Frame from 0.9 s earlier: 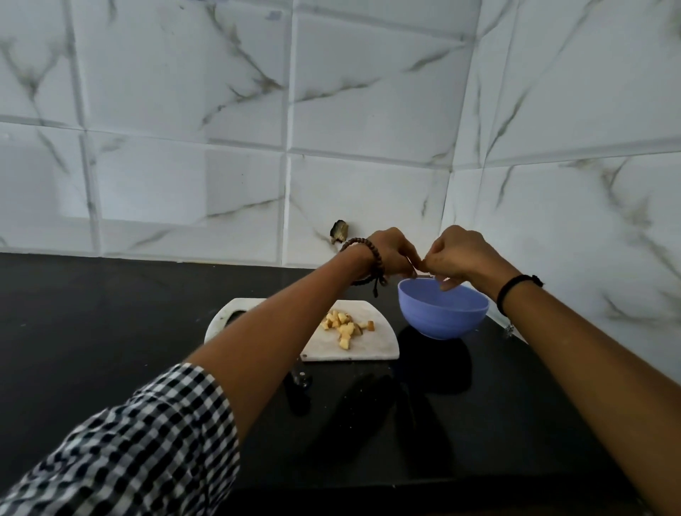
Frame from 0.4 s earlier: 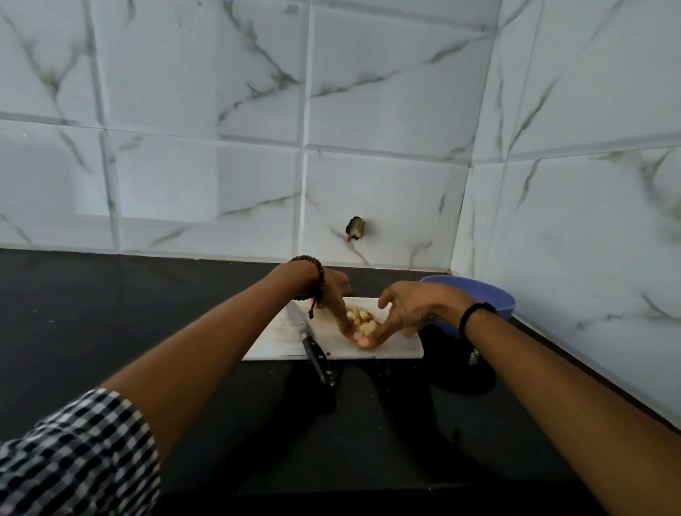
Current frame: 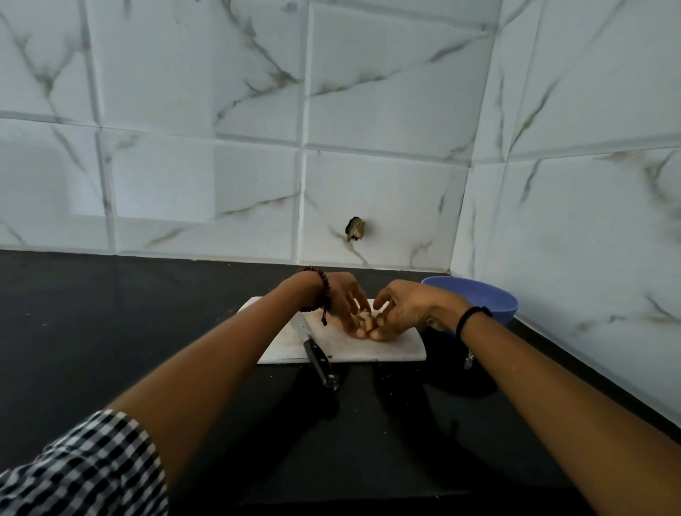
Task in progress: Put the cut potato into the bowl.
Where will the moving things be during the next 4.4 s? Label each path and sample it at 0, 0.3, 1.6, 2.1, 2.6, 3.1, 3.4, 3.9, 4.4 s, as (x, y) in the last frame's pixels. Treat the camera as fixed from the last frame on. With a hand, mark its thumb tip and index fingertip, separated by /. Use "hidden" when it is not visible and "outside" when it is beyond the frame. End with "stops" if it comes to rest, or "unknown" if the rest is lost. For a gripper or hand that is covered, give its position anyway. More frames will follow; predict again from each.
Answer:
handful of cut potato pieces: (367, 320) (372, 309) (408, 286) (475, 268) hidden hidden hidden hidden hidden
small bunch of cut potato pieces: hidden (386, 333) (386, 333) (386, 333) (386, 333) (386, 333) (386, 333) (374, 337) (364, 328)
left hand: (355, 331)/(369, 313) (362, 315)/(368, 306) (406, 288)/(405, 281) (461, 267)/(463, 261) (445, 278)/(444, 279) (456, 293)/(462, 285) (427, 283)/(433, 273) (372, 332)/(351, 314) (361, 331)/(360, 317)
right hand: (372, 339)/(372, 316) (375, 326)/(367, 318) (408, 303)/(401, 290) (473, 274)/(468, 273) (447, 283)/(455, 293) (453, 309)/(461, 306) (429, 298)/(436, 297) (382, 337)/(384, 312) (371, 332)/(375, 324)

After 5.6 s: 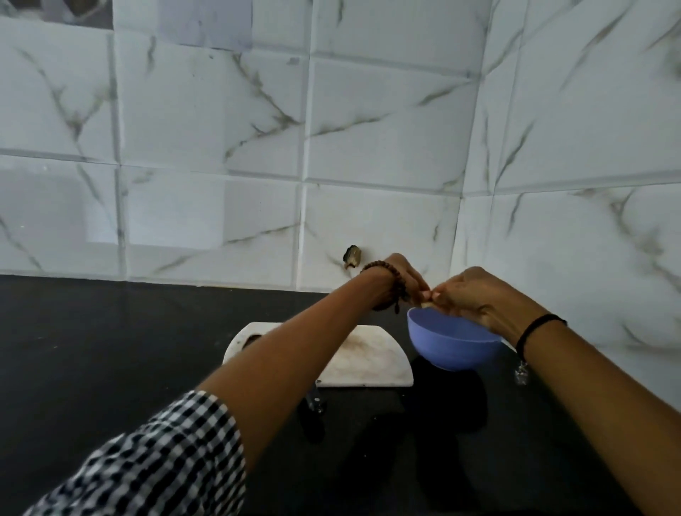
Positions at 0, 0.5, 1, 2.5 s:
black-handled knife: (314, 400) (314, 400) (314, 400) (283, 341)
left hand: (420, 301)/(419, 294) (443, 319)/(448, 315) (443, 316)/(446, 308) (287, 304)/(292, 303)
right hand: (433, 302)/(434, 303) (464, 319)/(455, 322) (457, 313)/(454, 319) (303, 347)/(306, 346)

